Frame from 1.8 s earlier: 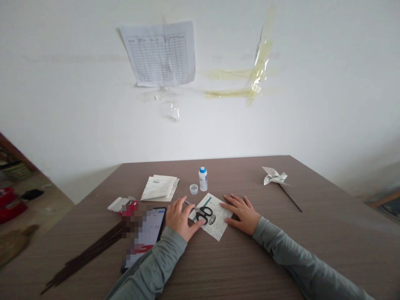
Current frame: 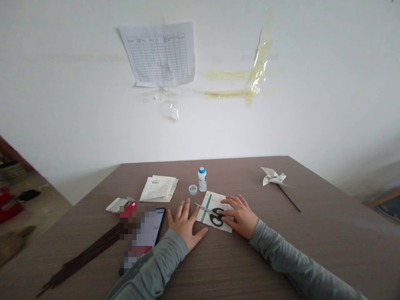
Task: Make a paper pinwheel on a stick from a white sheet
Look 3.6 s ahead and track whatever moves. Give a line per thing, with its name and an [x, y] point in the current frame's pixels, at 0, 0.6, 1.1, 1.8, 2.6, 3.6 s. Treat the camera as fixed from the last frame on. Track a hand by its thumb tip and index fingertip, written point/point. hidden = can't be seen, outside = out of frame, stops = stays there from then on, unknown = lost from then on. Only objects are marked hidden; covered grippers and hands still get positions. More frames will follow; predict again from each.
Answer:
black-handled scissors: [212, 213] [214, 212] [222, 208] [226, 209] [228, 205] [229, 204]
left hand: [200, 227]/[198, 207] [201, 226]/[205, 213] [190, 218]/[193, 209] [195, 222]/[201, 214] [186, 214]/[190, 211] [188, 213]/[193, 216]
right hand: [220, 219]/[214, 217] [221, 215]/[220, 213] [229, 209]/[228, 211] [232, 213]/[230, 212] [235, 211]/[230, 204] [233, 209]/[228, 202]

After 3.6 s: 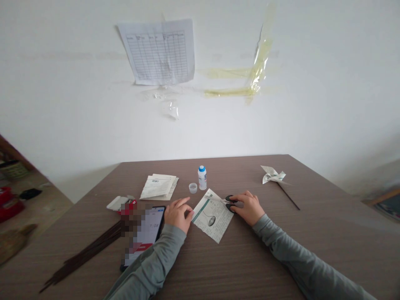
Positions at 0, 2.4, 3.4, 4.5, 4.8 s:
black-handled scissors: [228, 202] [234, 196] [225, 217] [217, 221] [217, 221]
white printed paper square with teal stripe: [212, 215] hidden [193, 184] stops
right hand: [232, 207]/[227, 200] [233, 201]/[234, 201] [221, 220]/[215, 214] [213, 229]/[212, 227] [212, 230]/[211, 227]

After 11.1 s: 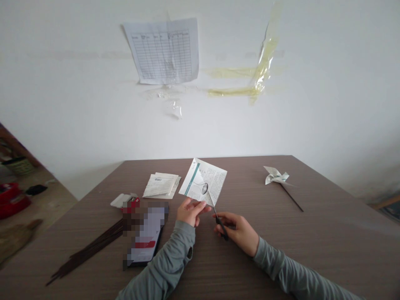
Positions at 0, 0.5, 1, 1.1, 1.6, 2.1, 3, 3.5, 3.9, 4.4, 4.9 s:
black-handled scissors: [216, 216] [217, 215] [217, 214] [217, 214] [217, 214] [217, 213] [219, 216] [224, 217] [235, 200] [236, 195] [234, 197]
white printed paper square with teal stripe: [203, 182] [206, 183] [206, 183] [206, 183] [206, 183] [206, 183] [202, 183] [198, 186] [207, 190] [214, 201] [218, 204]
left hand: [208, 204]/[195, 204] [211, 203]/[202, 202] [211, 203]/[202, 203] [212, 203]/[202, 203] [212, 203]/[201, 203] [212, 203]/[201, 205] [207, 203]/[199, 202] [203, 203]/[199, 203] [207, 206]/[203, 207] [209, 211]/[207, 212] [208, 210]/[205, 212]
right hand: [209, 227]/[209, 224] [210, 224]/[210, 221] [210, 224]/[209, 220] [210, 225]/[209, 220] [210, 225]/[210, 220] [210, 224]/[209, 220] [214, 227]/[212, 222] [222, 229]/[218, 223] [232, 206]/[228, 202] [236, 203]/[232, 193] [235, 206]/[231, 197]

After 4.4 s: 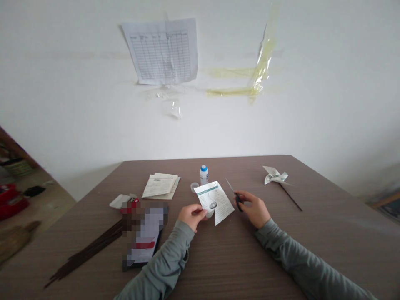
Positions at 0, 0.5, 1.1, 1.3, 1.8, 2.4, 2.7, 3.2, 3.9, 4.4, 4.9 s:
black-handled scissors: [236, 195] [234, 197] [235, 199] [233, 199] [233, 201] [231, 202] [231, 202] [230, 204] [232, 205] [226, 212] [221, 219]
white printed paper square with teal stripe: [214, 202] [218, 204] [218, 197] [216, 198] [215, 196] [214, 196] [213, 195] [213, 194] [206, 189] [198, 184] [194, 182]
left hand: [208, 211]/[206, 213] [208, 210]/[205, 212] [211, 207]/[206, 208] [210, 210]/[205, 208] [211, 207]/[204, 204] [213, 213]/[209, 207] [215, 213]/[209, 208] [211, 211]/[205, 207] [207, 207]/[202, 203] [203, 201]/[196, 198] [201, 199]/[195, 198]
right hand: [236, 203]/[232, 193] [234, 207]/[231, 197] [231, 206]/[231, 197] [229, 206]/[230, 198] [227, 207]/[229, 199] [224, 207]/[227, 200] [224, 208]/[227, 201] [221, 207]/[227, 203] [224, 207]/[229, 205] [219, 216]/[220, 215] [216, 226]/[217, 225]

